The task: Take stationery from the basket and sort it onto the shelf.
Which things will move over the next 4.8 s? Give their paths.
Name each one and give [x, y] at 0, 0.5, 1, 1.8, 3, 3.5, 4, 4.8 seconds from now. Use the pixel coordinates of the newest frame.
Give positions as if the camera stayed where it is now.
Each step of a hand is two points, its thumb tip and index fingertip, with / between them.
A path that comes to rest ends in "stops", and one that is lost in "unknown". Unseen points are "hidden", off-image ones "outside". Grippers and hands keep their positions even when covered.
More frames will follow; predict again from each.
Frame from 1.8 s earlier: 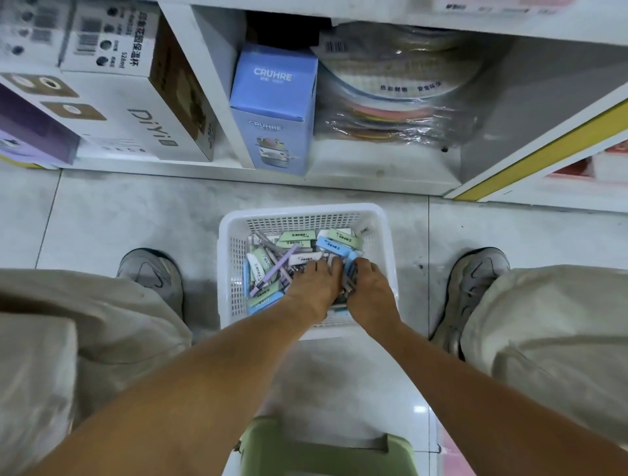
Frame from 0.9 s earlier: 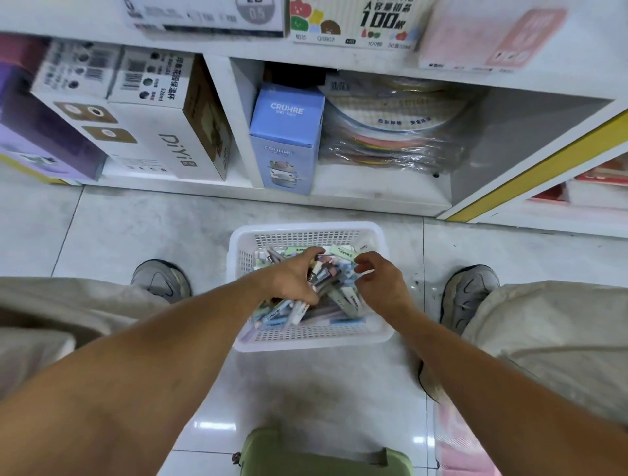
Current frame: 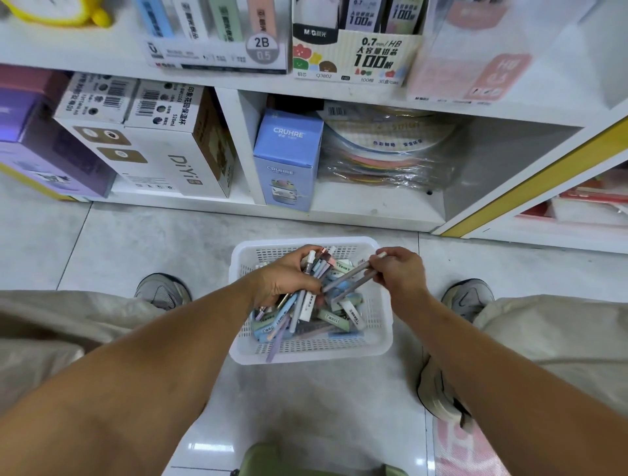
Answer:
bunch of pastel pens and lead cases: [299, 297] [310, 268] [317, 283] [401, 73] outside outside outside outside
pair of grey pens: [351, 278] [373, 272] [380, 292] outside outside outside hidden hidden
small white lead case: [308, 305] [315, 283] [320, 304] [407, 119] outside outside outside outside
pale pink pen: hidden hidden hidden hidden [403, 50] [407, 49] [423, 36] outside
left hand: [318, 296]/[328, 259] [331, 278]/[349, 229] [338, 299]/[354, 246] [480, 83]/outside outside outside outside outside
right hand: [375, 263]/[377, 256] [373, 242]/[372, 241] [379, 259]/[379, 260] outside outside outside outside outside

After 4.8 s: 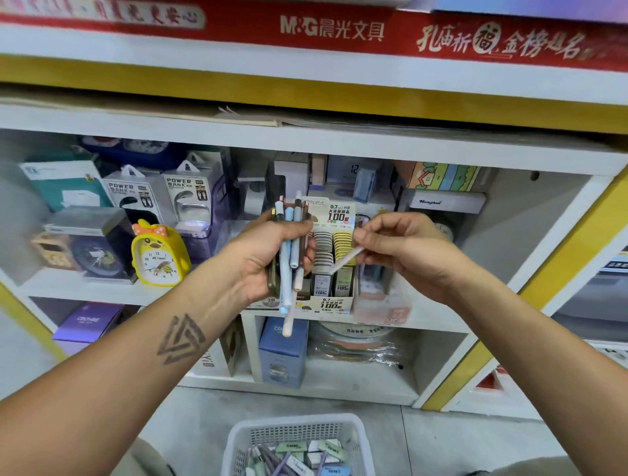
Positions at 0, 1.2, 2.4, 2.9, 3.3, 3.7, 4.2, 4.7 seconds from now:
bunch of pastel pens and lead cases: [289, 255] [174, 262] [183, 269] [211, 256] [208, 245] [179, 251] [165, 261] [176, 267]
small white lead case: [346, 258] [262, 241] hidden [277, 225] [256, 253] [244, 234] [249, 227] [240, 251]
pale pink pen: [290, 306] [169, 319] [179, 316] [217, 296] [216, 299] [191, 297] [174, 307] [185, 315]
left hand: [314, 230]/[313, 226] [205, 241]/[208, 245] [222, 244]/[236, 242] [236, 226]/[237, 230] [231, 219]/[232, 223] [198, 217]/[202, 220] [188, 231]/[195, 236] [196, 237]/[201, 241]
right hand: [355, 246]/[356, 242] [277, 231]/[268, 218] [240, 242]/[220, 227] [294, 232]/[291, 221] [263, 273]/[250, 234] [251, 228]/[243, 213] [258, 218]/[250, 209] [259, 245]/[248, 246]

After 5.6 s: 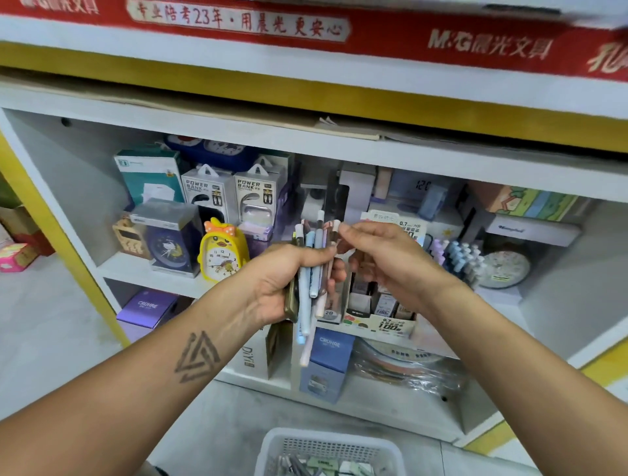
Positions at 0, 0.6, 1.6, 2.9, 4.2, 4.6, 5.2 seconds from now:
bunch of pastel pens and lead cases: [310, 280] [336, 293] [386, 286] [396, 281] [403, 287] [392, 284] [324, 266]
pale pink pen: [327, 275] [399, 258] [457, 269] hidden hidden hidden hidden
pale pink pen: [311, 334] [332, 342] [385, 336] [433, 271] hidden hidden hidden
pink-capped lead box: hidden hidden hidden hidden [428, 276] [447, 254] [396, 258]
light blue pen: hidden hidden hidden hidden [399, 320] [391, 313] [326, 288]
whitish grey pen: hidden hidden hidden hidden hidden [392, 289] [324, 258]
yellow-capped lead box: hidden hidden hidden hidden [387, 308] [377, 295] [310, 272]
left hand: [341, 258]/[345, 260] [364, 273]/[367, 276] [416, 265]/[412, 265] [423, 268]/[423, 268] [433, 289]/[439, 280] [412, 272]/[419, 268] [337, 253]/[342, 246]
right hand: [340, 231]/[335, 242] [429, 217]/[428, 211] [471, 248]/[468, 246] [447, 251]/[443, 251] [447, 237]/[442, 244] [473, 232]/[475, 226] [413, 242]/[413, 236]

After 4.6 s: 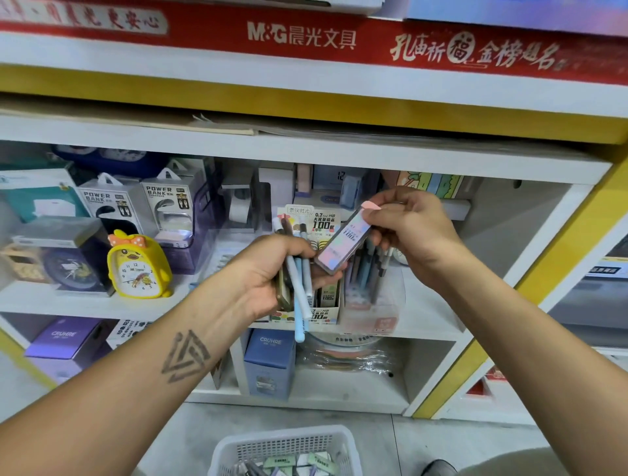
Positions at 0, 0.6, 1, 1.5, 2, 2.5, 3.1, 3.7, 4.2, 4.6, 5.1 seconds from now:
bunch of pastel pens and lead cases: [296, 275] [227, 267] [216, 273] [222, 280] [234, 289] [273, 280] [325, 287] [326, 283] [305, 275] [307, 274] [311, 274]
pink-capped lead box: [346, 238] [298, 249] [286, 266] [279, 267] hidden hidden hidden hidden hidden hidden hidden
light grey pen: hidden hidden hidden [235, 267] [261, 271] [371, 250] [390, 273] hidden hidden hidden hidden
light blue pen: hidden hidden hidden hidden [249, 277] [286, 277] [344, 278] [360, 274] [371, 269] [368, 270] hidden
light blue pen: [298, 302] [232, 288] [224, 299] [230, 300] [240, 308] [283, 305] [334, 307] [341, 308] [321, 297] [327, 301] [343, 282]
whitish grey pen: [297, 280] [226, 258] [216, 266] [211, 277] [225, 290] [267, 274] [317, 296] [319, 295] [298, 284] [300, 282] [310, 282]
pink-capped lead box: hidden hidden hidden hidden hidden hidden [322, 257] [329, 263] [305, 250] [305, 255] [317, 258]
yellow-capped lead box: [283, 288] [212, 274] [203, 284] hidden hidden hidden hidden hidden hidden hidden hidden
left hand: [313, 260]/[321, 255] [240, 251]/[243, 243] [228, 260]/[238, 254] [234, 265]/[243, 260] [260, 272]/[278, 268] [289, 264]/[297, 257] [348, 277]/[362, 270] [355, 272]/[370, 270] [328, 256]/[331, 247] [331, 260]/[334, 252] [340, 256]/[351, 257]
right hand: [366, 215]/[368, 209] [313, 231]/[311, 225] [290, 240]/[288, 232] [279, 243]/[281, 237] [267, 233]/[267, 234] [383, 205]/[383, 202] [394, 253]/[397, 251] [376, 228]/[371, 235] [373, 248]/[378, 243] [367, 252]/[370, 259] [361, 237]/[360, 235]

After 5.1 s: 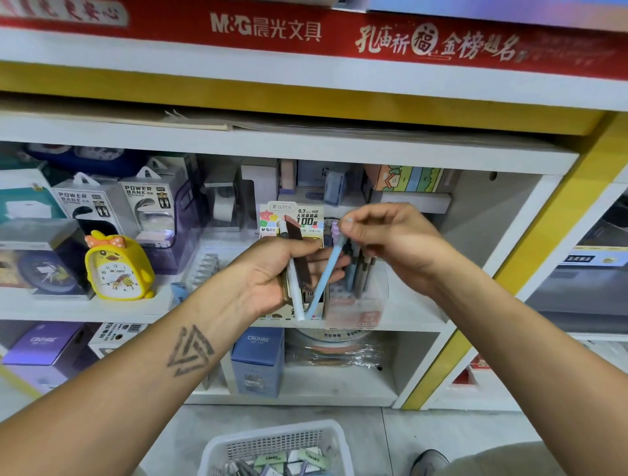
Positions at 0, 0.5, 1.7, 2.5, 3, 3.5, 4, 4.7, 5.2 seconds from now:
bunch of pastel pens and lead cases: [294, 270] [298, 277] [315, 290] [311, 268] hidden hidden hidden hidden hidden
light blue pen: [326, 277] [358, 268] hidden hidden hidden hidden hidden hidden hidden
whitish grey pen: [293, 278] [301, 275] [348, 272] [373, 275] hidden hidden hidden hidden hidden
pink-capped lead box: [299, 253] hidden [321, 287] [320, 257] [321, 253] [272, 256] [264, 282] [259, 293] [259, 293]
yellow-capped lead box: hidden [289, 290] [310, 298] [299, 276] [281, 273] [224, 267] [236, 279] [273, 249] [317, 278]
left hand: [323, 251]/[334, 252] [327, 252]/[318, 257] [359, 254]/[354, 259] [330, 250]/[344, 254] [312, 241]/[319, 240] [232, 231]/[231, 237] [235, 264]/[244, 259] [225, 264]/[231, 248] [271, 293]/[299, 254]
right hand: [343, 232]/[342, 229] [362, 243]/[358, 237] [368, 218]/[367, 226] [375, 257]/[374, 259] [331, 225]/[330, 219] [280, 237]/[276, 224] [268, 260]/[267, 261] [279, 224]/[282, 222] [313, 263]/[317, 255]

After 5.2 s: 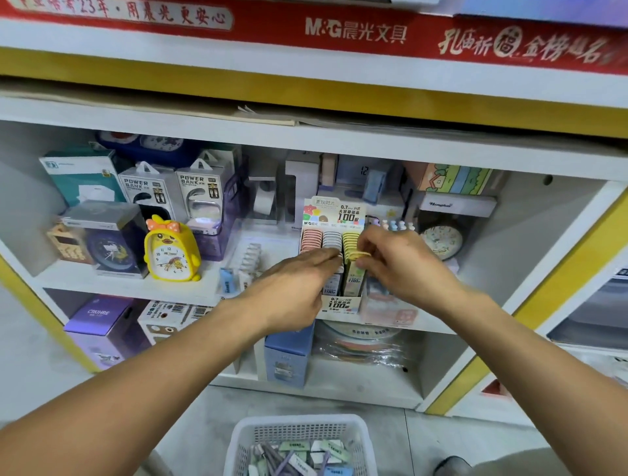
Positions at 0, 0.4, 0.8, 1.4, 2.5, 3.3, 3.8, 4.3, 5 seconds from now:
yellow-capped lead box: [355, 275] [355, 284] [344, 313] stops
bunch of purple pens and lead cases: hidden hidden hidden hidden outside outside outside outside [310, 397]
purple pen: hidden hidden hidden hidden hidden [314, 445] [313, 448] [324, 446] [320, 392]
left hand: [316, 285]/[344, 249] [309, 281]/[329, 261] [277, 421]/[279, 419] outside/[284, 440] outside/[289, 468] [303, 452]/[297, 462] [312, 455]/[312, 467] [311, 472]/[299, 465] [331, 398]/[326, 384]
right hand: [358, 259]/[361, 251] [363, 265]/[358, 270] [333, 444]/[323, 447] outside/[335, 446] outside outside/[311, 471] [297, 471]/outside [318, 462]/[313, 468] [319, 418]/[318, 399]

